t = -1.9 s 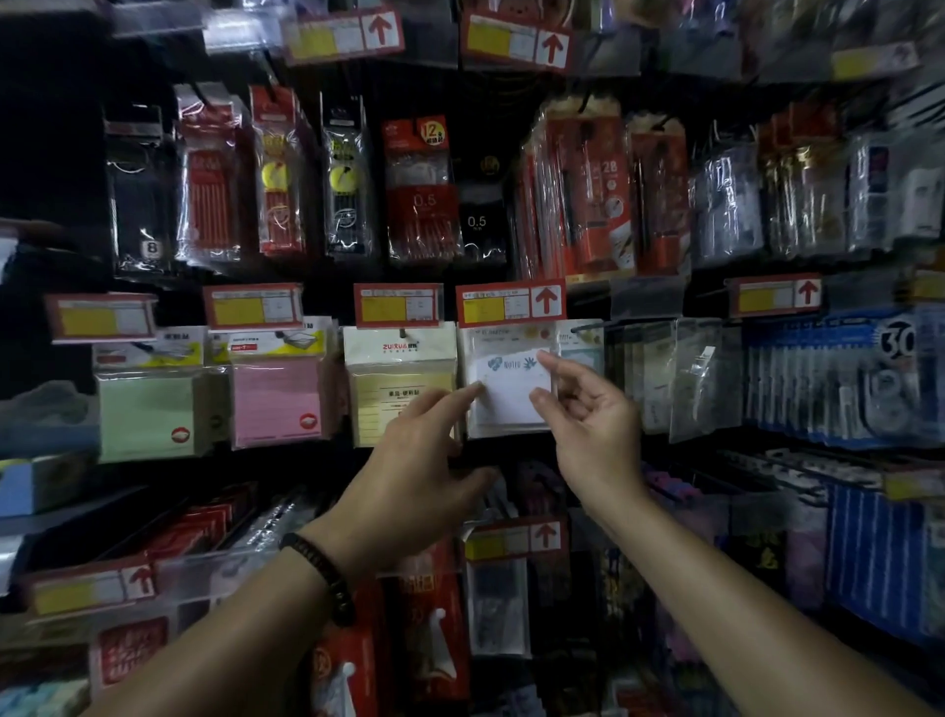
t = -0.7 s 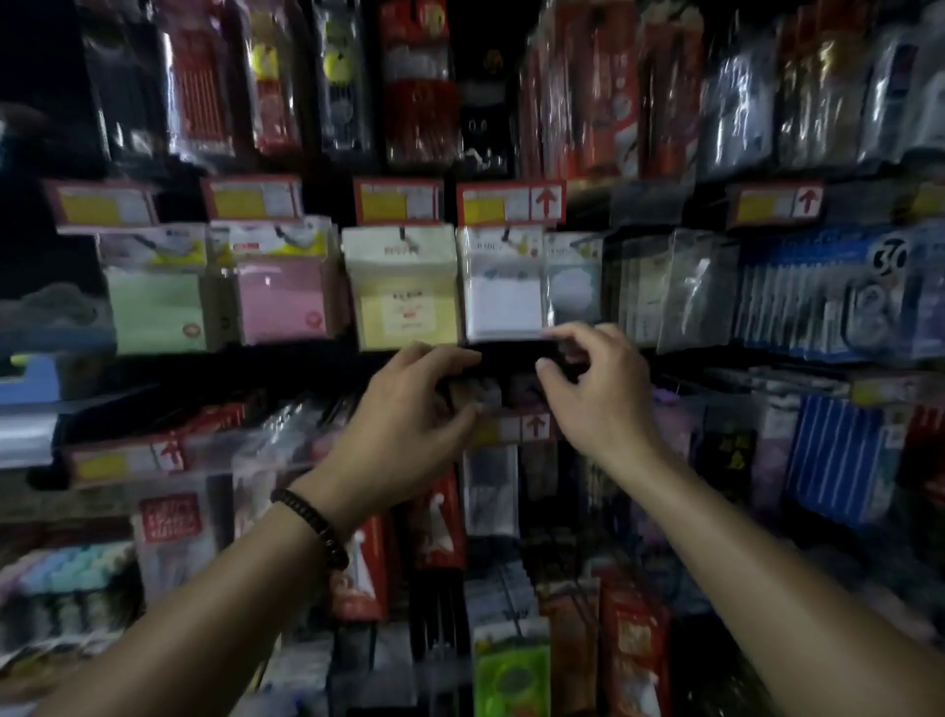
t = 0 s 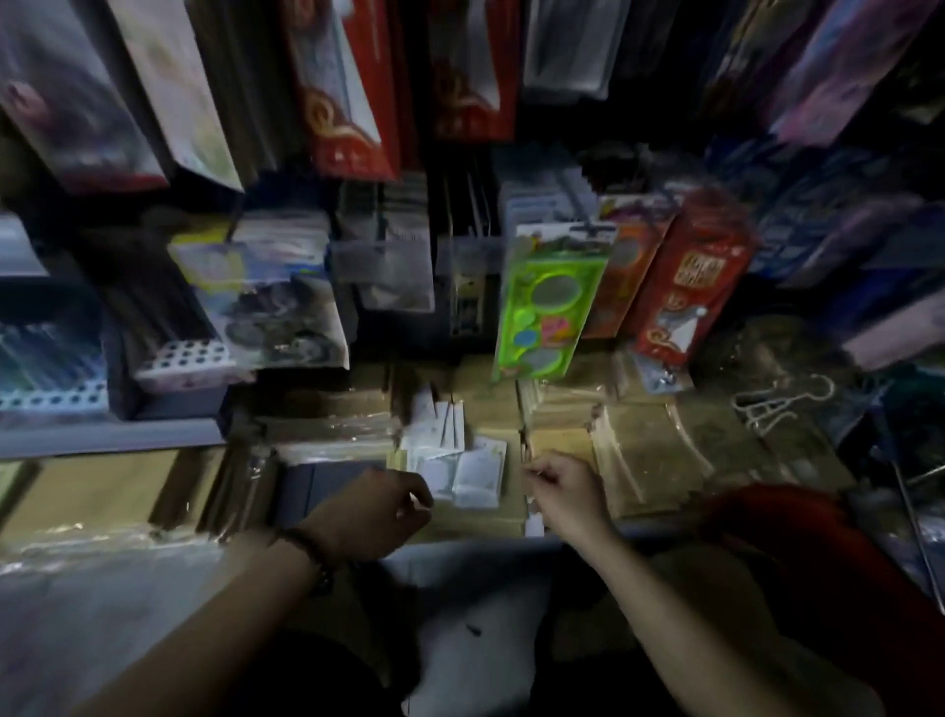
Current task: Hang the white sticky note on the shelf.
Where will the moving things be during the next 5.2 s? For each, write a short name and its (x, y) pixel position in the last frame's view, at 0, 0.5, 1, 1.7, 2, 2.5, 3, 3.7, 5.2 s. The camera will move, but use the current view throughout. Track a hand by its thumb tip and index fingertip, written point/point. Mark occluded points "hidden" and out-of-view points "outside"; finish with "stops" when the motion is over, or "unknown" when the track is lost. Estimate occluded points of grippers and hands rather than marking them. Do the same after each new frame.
white sticky note pack with fruit print: (480, 470) (482, 460) (499, 456) (512, 433) (520, 451) (608, 336) hidden hidden hidden
white sticky note pack with fruit print: hidden hidden (469, 473) (470, 440) (468, 457) (489, 330) hidden hidden hidden
left hand: (430, 513)/(432, 508) (435, 521)/(431, 514) (450, 526)/(439, 532) (469, 445)/(458, 457) (477, 479)/(478, 458) (509, 387)/(487, 323) unknown
right hand: (522, 474)/(518, 485) (457, 460)/(509, 464) (474, 476)/(507, 474) (496, 448)/(500, 446) (520, 474)/(513, 467) (623, 378)/(655, 287) unknown

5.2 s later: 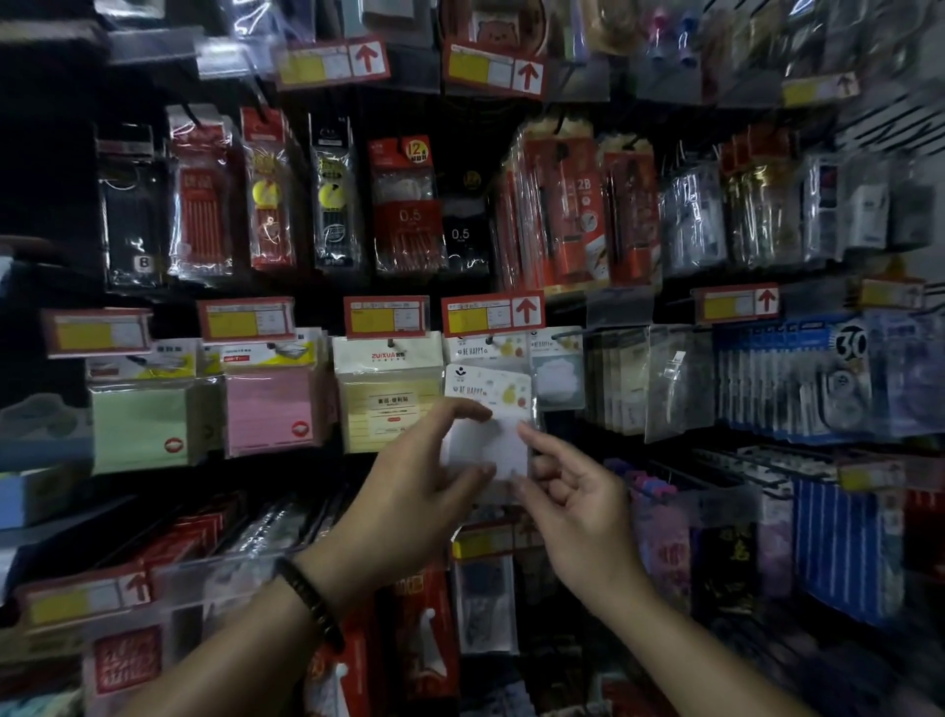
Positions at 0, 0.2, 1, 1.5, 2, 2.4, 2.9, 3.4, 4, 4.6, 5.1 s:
white sticky note pack with fruit print: (489, 429) (488, 408) (495, 385) (489, 386) stops
left hand: (485, 464)/(491, 417) (488, 465)/(482, 402) (508, 450)/(480, 368) (511, 457)/(482, 384) (464, 646)/(467, 651) outside outside outside outside outside outside
right hand: (513, 478)/(522, 423) (518, 448)/(525, 398) (529, 403)/(532, 363) (512, 419)/(519, 379) (544, 575)/(538, 574) outside outside outside outside outside outside

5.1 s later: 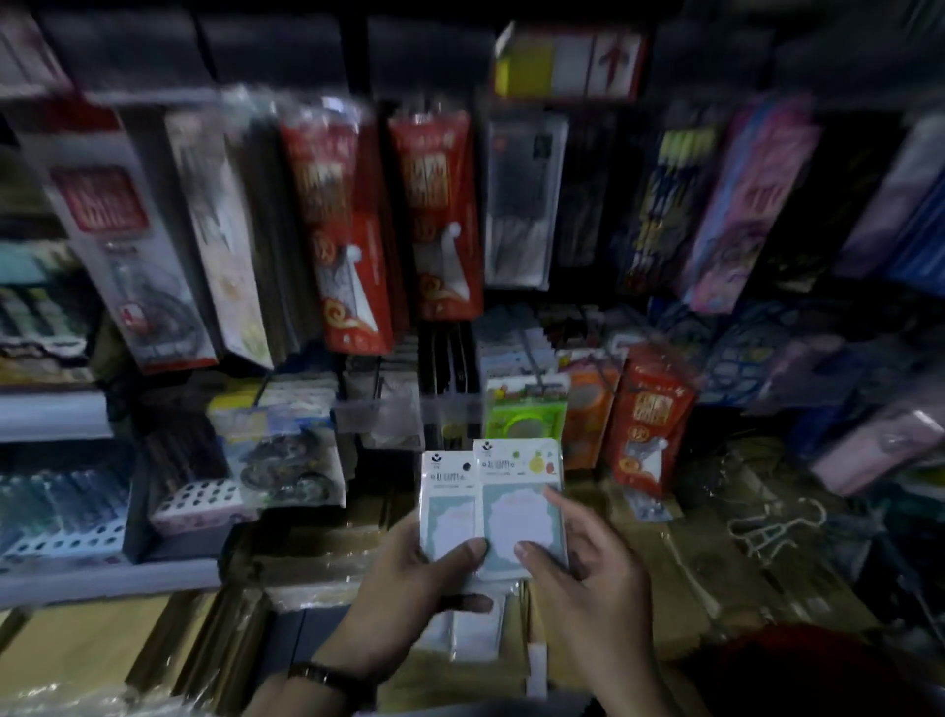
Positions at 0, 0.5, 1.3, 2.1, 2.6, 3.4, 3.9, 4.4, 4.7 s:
teal-bordered sticky note pack: (518, 503) (680, 206) outside outside outside hidden hidden hidden hidden
teal-bordered sticky note pack: (449, 510) (567, 202) outside outside outside outside outside outside outside
left hand: (479, 545)/(477, 512) (610, 258)/(598, 180) outside outside outside outside outside outside outside
right hand: (520, 551)/(541, 497) (701, 276)/(729, 193) outside outside outside outside outside outside outside

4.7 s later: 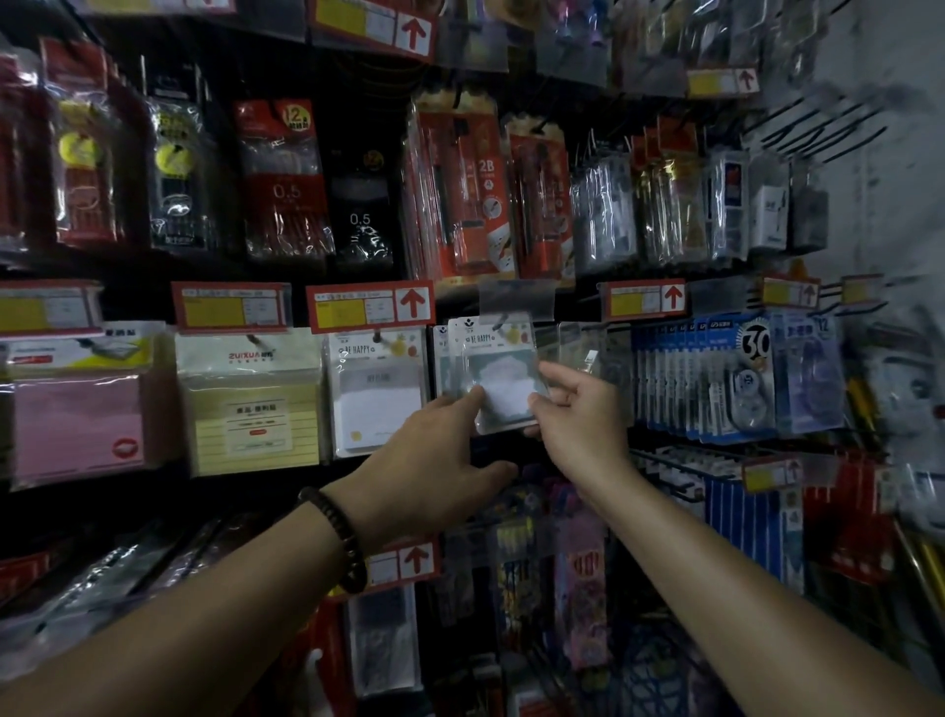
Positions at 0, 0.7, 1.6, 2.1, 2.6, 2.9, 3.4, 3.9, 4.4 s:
white sticky note pack with blue print: hidden hidden outside outside outside outside outside outside (317, 697)
white sticky note pack with fruit print: hidden hidden hidden hidden outside outside outside outside (202, 697)
left hand: (518, 455)/(494, 385) (473, 596)/(475, 579) outside unknown
right hand: (536, 394)/(543, 355) (510, 451)/(515, 419) outside unknown

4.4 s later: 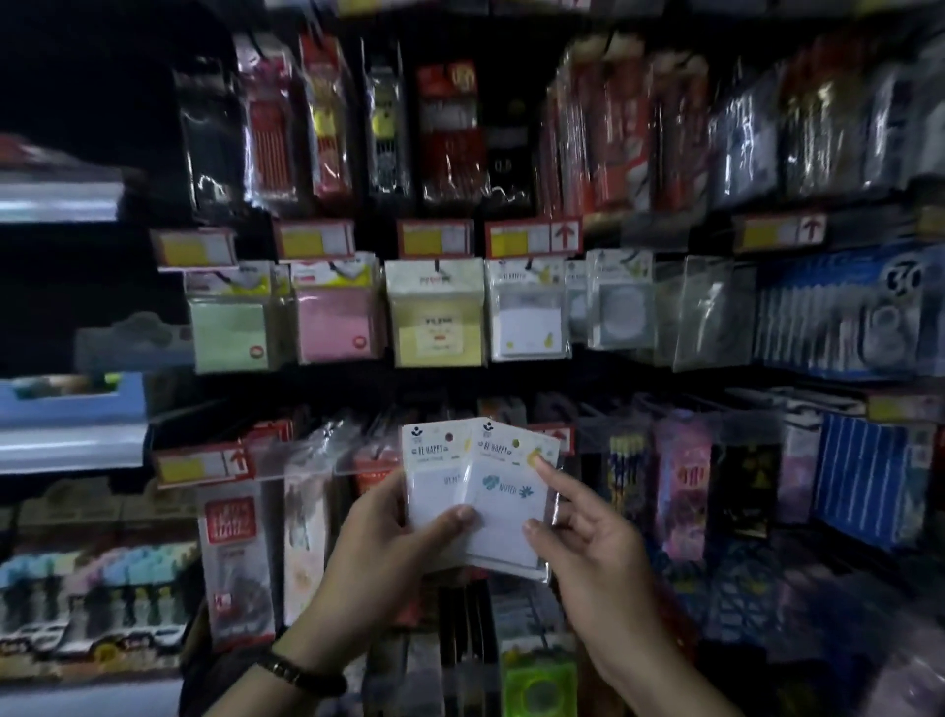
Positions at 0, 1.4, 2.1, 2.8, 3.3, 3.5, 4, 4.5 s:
white sticky note pack with blue print: (511, 495) (531, 309) (528, 269) hidden hidden hidden hidden hidden
white sticky note pack with fruit print: (440, 485) (494, 397) (515, 357) (534, 312) (532, 314) (533, 314) (527, 311) (525, 312)
left hand: (464, 514)/(455, 480) (506, 378)/(507, 279) (507, 362)/(477, 258) (512, 348)/(508, 290) (515, 350)/(503, 295) (514, 351)/(504, 297) (513, 368)/(503, 311) (457, 679)/(456, 693)
right hand: (525, 525)/(533, 463) (556, 315)/(558, 275) (550, 381)/(589, 314) (559, 329)/(569, 292) (559, 327)/(568, 293) (552, 331)/(569, 289) (542, 355)/(560, 307) (514, 597)/(515, 610)

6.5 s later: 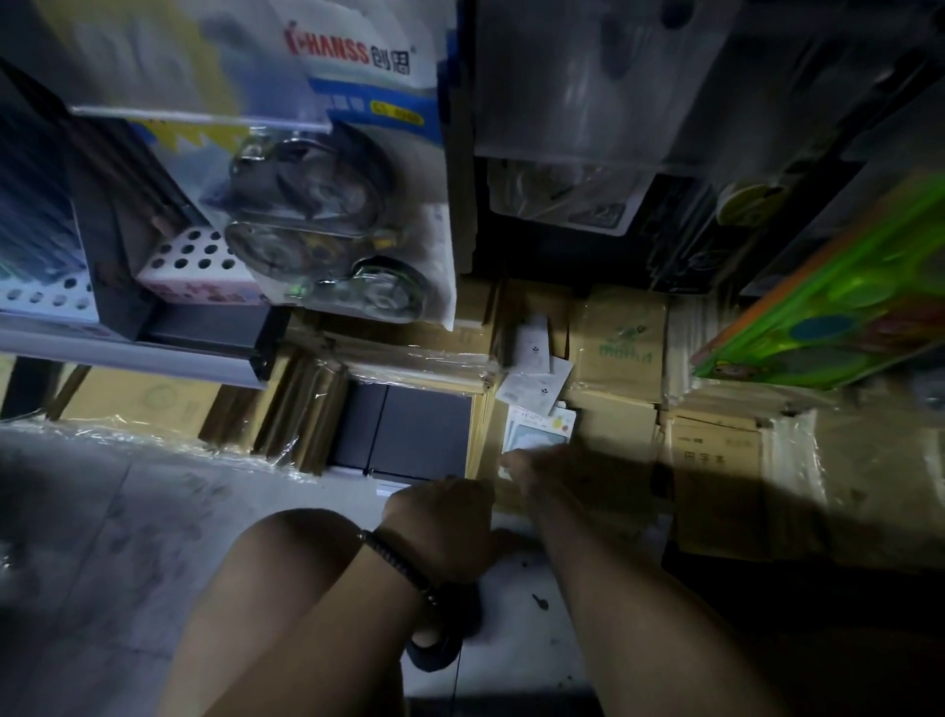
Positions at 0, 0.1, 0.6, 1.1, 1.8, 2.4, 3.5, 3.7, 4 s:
teal-bordered sticky note pack: hidden (546, 440) (624, 540) hidden hidden hidden hidden hidden hidden
teal-bordered sticky note pack: hidden (519, 434) (554, 494) (899, 571) hidden hidden hidden hidden hidden
left hand: (506, 527)/(477, 510) (512, 523)/(487, 504) (586, 521)/(550, 505) outside unknown

